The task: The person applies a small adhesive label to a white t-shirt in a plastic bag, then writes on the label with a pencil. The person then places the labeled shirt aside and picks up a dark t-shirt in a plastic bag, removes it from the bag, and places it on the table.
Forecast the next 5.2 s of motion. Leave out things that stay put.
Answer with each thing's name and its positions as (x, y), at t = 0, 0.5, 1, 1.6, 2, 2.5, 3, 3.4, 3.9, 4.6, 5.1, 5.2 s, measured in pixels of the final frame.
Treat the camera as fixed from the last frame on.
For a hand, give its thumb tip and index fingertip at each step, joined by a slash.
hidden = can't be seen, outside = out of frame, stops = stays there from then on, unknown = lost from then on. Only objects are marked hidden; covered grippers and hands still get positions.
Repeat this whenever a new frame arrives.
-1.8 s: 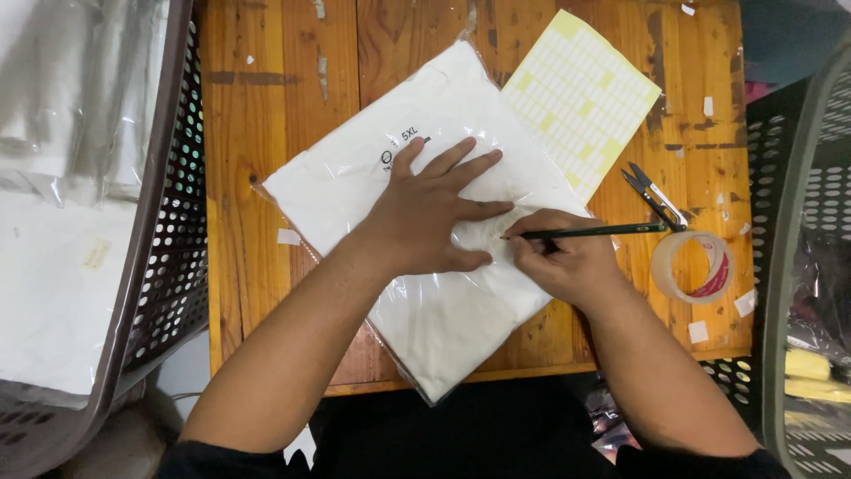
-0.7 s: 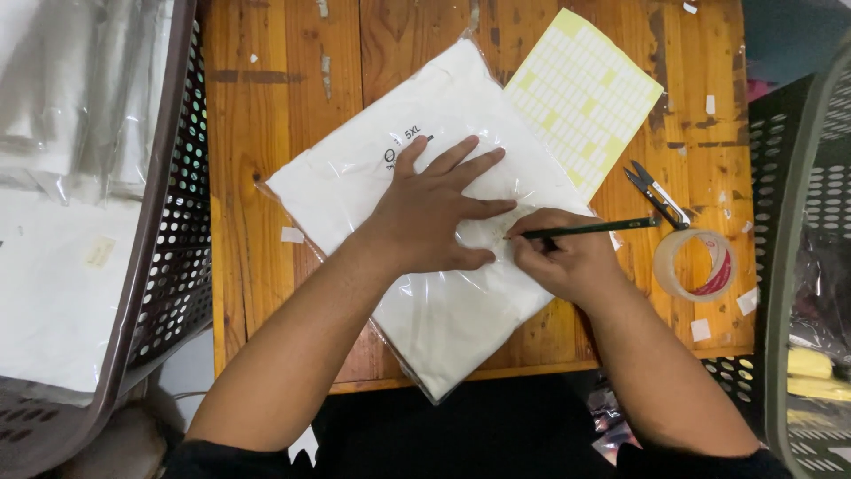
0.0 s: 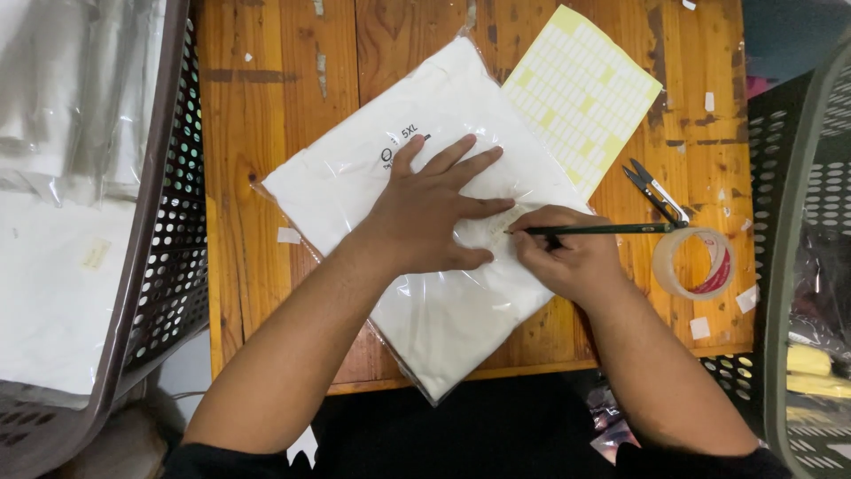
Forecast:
dark green pencil: (588, 229) (584, 228) (588, 229) (592, 226) (595, 226) (588, 221) (591, 222) (658, 209) (611, 213) (607, 217) (597, 222) (595, 222)
right hand: (519, 227)/(517, 229) (514, 228)/(514, 231) (517, 227)/(517, 229) (520, 229)/(521, 231) (521, 229)/(520, 229) (519, 226)/(518, 228) (523, 226)/(520, 228) (579, 207)/(571, 204) (533, 221)/(529, 220) (531, 222)/(529, 222) (526, 226)/(524, 224) (523, 228)/(524, 226)

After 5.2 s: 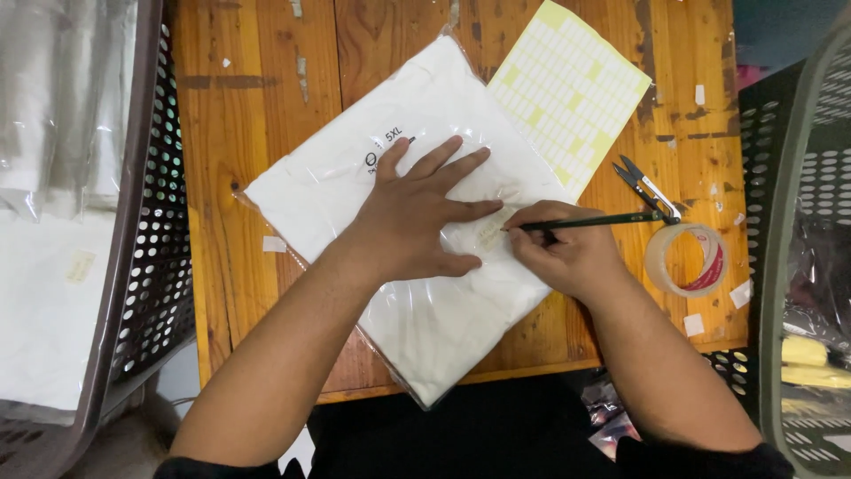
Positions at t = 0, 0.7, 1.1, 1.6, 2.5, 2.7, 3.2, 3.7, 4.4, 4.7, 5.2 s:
dark green pencil: (584, 222) (579, 218) (606, 214) (595, 220) (592, 220) (590, 221) (582, 221) (584, 220) (601, 222) stops
right hand: (511, 230)/(512, 228) (514, 222)/(514, 220) (523, 218)/(521, 217) (520, 221)/(519, 221) (517, 223)/(517, 221) (515, 222)/(514, 219) (511, 224)/(509, 220) (513, 221)/(511, 219) (524, 218)/(523, 215) stops

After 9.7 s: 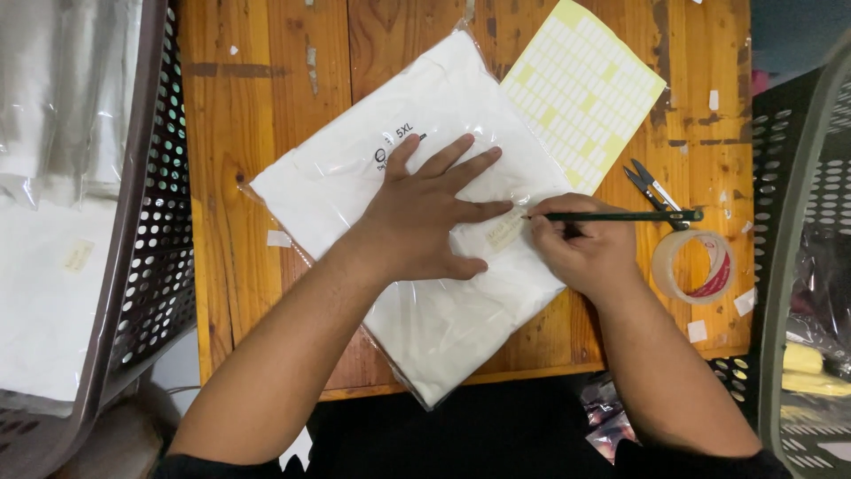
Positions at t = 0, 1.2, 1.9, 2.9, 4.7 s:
white t-shirt in clear plastic bag: (422, 218) (421, 219) (422, 220) (423, 219) (407, 192)
left hand: (478, 270)/(502, 213) (477, 271)/(503, 215) (478, 270)/(504, 213) (479, 271)/(503, 212) (261, 364)/(252, 376)
right hand: (533, 216)/(532, 213) (539, 217)/(534, 213) (538, 215)/(536, 213) (535, 217)/(535, 215) (548, 130)/(558, 104)

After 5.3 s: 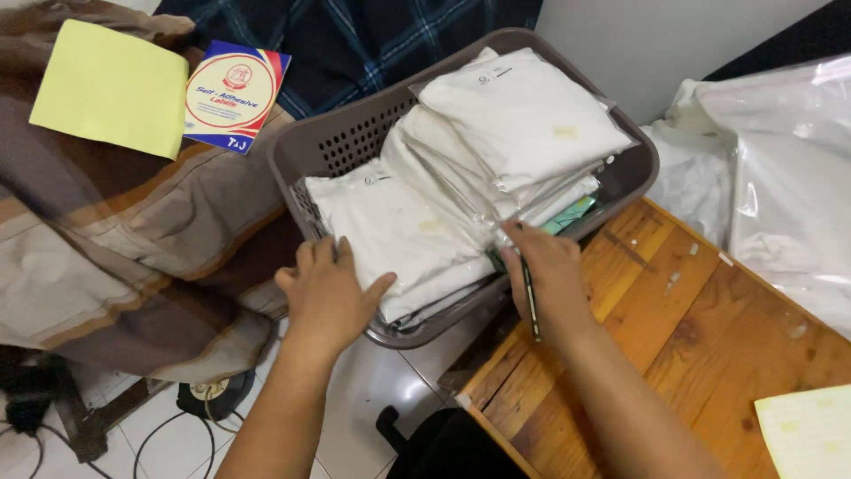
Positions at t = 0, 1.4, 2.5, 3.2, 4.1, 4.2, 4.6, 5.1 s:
white t-shirt in clear plastic bag: (396, 232) hidden hidden hidden (414, 245) stops
dark green pencil: (529, 293) outside outside stops
left hand: (391, 276)/(349, 249) outside outside outside outside/(828, 467) (776, 466)/(779, 446) (641, 404)/(674, 408) (601, 380)/(644, 383)
right hand: (505, 248)/(504, 226) outside outside outside outside outside outside outside

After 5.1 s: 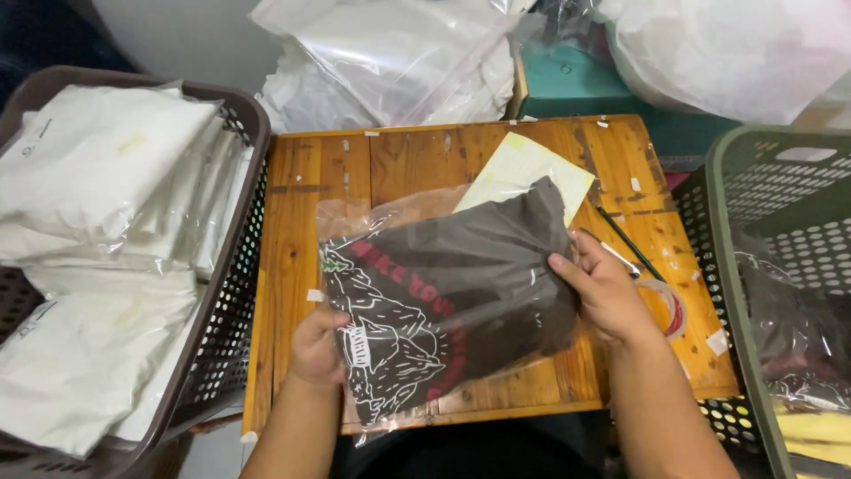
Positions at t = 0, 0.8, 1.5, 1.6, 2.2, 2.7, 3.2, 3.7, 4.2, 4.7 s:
dark printed t-shirt in clear plastic bag: (449, 303) (458, 314) (453, 323) (454, 324) (472, 320) (502, 291) (534, 305) (480, 294) (474, 286) (467, 293)
left hand: (339, 309)/(373, 280) (343, 279)/(359, 281) (357, 267)/(378, 255) (361, 268)/(380, 256) (356, 268)/(366, 260) (356, 269)/(346, 234) (392, 310)/(422, 276) (384, 298)/(403, 283) (332, 291)/(337, 288) (318, 292)/(322, 277)
right hand: (554, 258)/(550, 228) (546, 266)/(540, 231) (547, 274)/(538, 240) (548, 273)/(539, 238) (560, 269)/(551, 242) (584, 260)/(582, 219) (638, 256)/(629, 217) (583, 239)/(581, 216) (555, 236)/(554, 225) (536, 245)/(545, 227)

